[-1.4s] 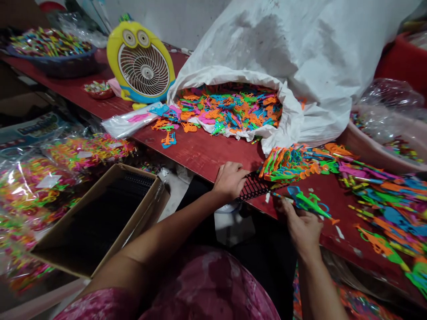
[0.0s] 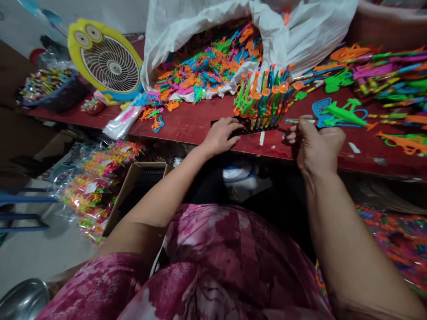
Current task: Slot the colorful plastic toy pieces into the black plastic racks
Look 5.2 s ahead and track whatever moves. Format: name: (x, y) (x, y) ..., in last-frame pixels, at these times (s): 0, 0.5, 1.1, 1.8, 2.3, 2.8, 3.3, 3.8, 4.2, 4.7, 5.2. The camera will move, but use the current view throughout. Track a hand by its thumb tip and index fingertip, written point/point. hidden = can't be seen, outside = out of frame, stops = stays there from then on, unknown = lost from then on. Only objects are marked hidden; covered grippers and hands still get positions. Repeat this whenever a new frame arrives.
black plastic rack with toys: (252, 124) (254, 121) (253, 121) (250, 127) (247, 124) (247, 123) (247, 113) (256, 109) (259, 117) (263, 110) (264, 114)
blue and green toy pieces: (336, 115) (314, 102) (314, 101) (282, 130) (271, 124) (259, 138) (255, 121) hidden hidden hidden hidden
left hand: (238, 137)/(244, 127) (235, 132)/(243, 129) (235, 131)/(243, 130) (250, 138)/(253, 136) (249, 135)/(252, 137) (247, 136)/(249, 138) (252, 129)/(248, 107) (261, 108)/(258, 111) (263, 107)/(256, 110) (267, 104)/(259, 112) (272, 104)/(263, 107)
right hand: (300, 120)/(301, 121) (294, 109)/(286, 109) (292, 107)/(286, 111) (268, 135)/(268, 136) (262, 134)/(263, 138) (259, 139)/(253, 133) (254, 130)/(252, 131) (256, 126)/(255, 127) (269, 130)/(266, 131) (258, 123)/(258, 128) (270, 127)/(267, 131)

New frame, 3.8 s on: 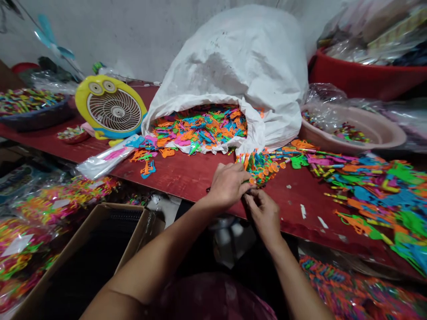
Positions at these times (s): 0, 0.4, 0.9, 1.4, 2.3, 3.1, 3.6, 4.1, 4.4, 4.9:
black plastic rack with toys: (247, 180) (249, 187) (252, 182) (253, 185) (242, 182) (240, 182) (238, 181) (240, 183) (241, 187) (247, 187)
left hand: (253, 184)/(249, 184) (254, 183)/(248, 182) (257, 182)/(250, 185) (261, 183)/(253, 182) (239, 186)/(237, 187) (237, 185)/(234, 186) (240, 186)/(236, 189) (226, 191)/(228, 181) (247, 215)/(250, 201) (226, 174)/(228, 160)
right hand: (247, 195)/(245, 193) (256, 198)/(254, 197) (248, 191)/(247, 193) (257, 195)/(254, 197) (263, 194)/(260, 194) (262, 194)/(261, 198) (260, 194)/(257, 194) (259, 207)/(269, 189) (261, 189)/(263, 172) (259, 202)/(261, 186)

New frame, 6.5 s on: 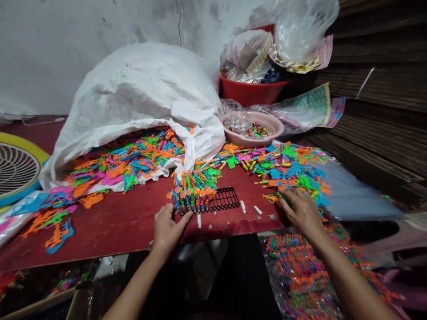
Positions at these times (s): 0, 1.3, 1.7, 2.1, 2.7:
orange and green toy pieces: (279, 197) (250, 187) (241, 205) (234, 191) (211, 193)
right hand: (279, 198)/(275, 192) (238, 192)/(242, 200) (238, 207)/(233, 202) (220, 199)/(223, 210) (211, 205)/(215, 212)

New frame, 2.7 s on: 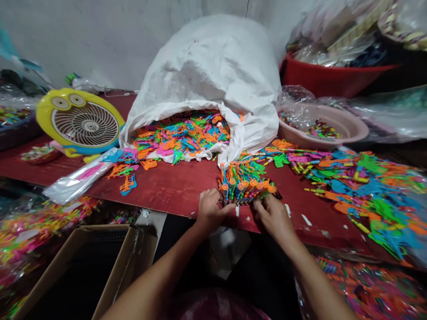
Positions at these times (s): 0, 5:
black plastic rack with toys: (247, 194) (258, 192)
left hand: (234, 204)/(227, 200) (213, 190)/(204, 182)
right hand: (257, 199)/(258, 207) (340, 166)/(335, 163)

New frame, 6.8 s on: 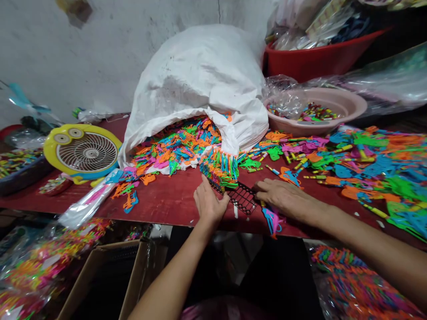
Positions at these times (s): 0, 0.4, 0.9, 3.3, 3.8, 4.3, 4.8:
blue and pink toy pieces: (271, 220) (268, 174) (247, 175) hidden (233, 187) (232, 197) hidden
left hand: (224, 193)/(205, 174) (219, 192)/(199, 172) (226, 198)/(196, 170) (243, 171)/(247, 175) (239, 169)/(246, 173) (239, 177)/(234, 182) (225, 162)/(219, 167)
right hand: (265, 199)/(260, 203) (263, 188)/(263, 187) (241, 184)/(238, 181) unknown

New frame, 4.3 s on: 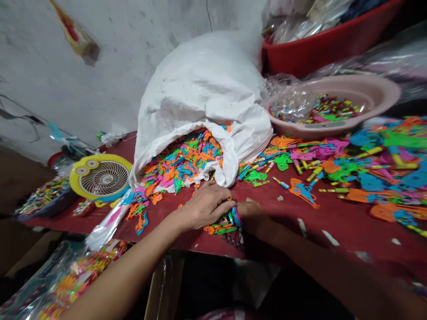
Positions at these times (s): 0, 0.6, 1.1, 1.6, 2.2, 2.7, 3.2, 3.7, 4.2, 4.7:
black plastic rack with toys: (225, 228) (225, 218) (221, 220) (223, 218) (223, 221) (212, 233) (218, 232) (214, 231) (223, 226) (219, 221)
blue and orange toy pieces: (302, 191) (289, 193) (298, 200) (266, 194) (247, 216) (232, 212) (232, 210) (229, 210) hidden hidden
left hand: (235, 204)/(231, 207) (221, 185)/(217, 189) (214, 195)/(221, 180) (215, 196)/(219, 179) (214, 196)/(219, 179) (234, 221)/(243, 208) (229, 215)/(236, 213) (225, 217)/(231, 217) (227, 215)/(228, 218) (223, 199)/(221, 182)
right hand: (229, 214)/(226, 212) (284, 190)/(281, 189) (287, 192)/(283, 196) (263, 208)/(263, 205) (237, 224)/(241, 225) (235, 224)/(233, 224) (236, 227)/(236, 226) (232, 224)/(230, 219) (236, 228)/(229, 219) (307, 169)/(314, 169)

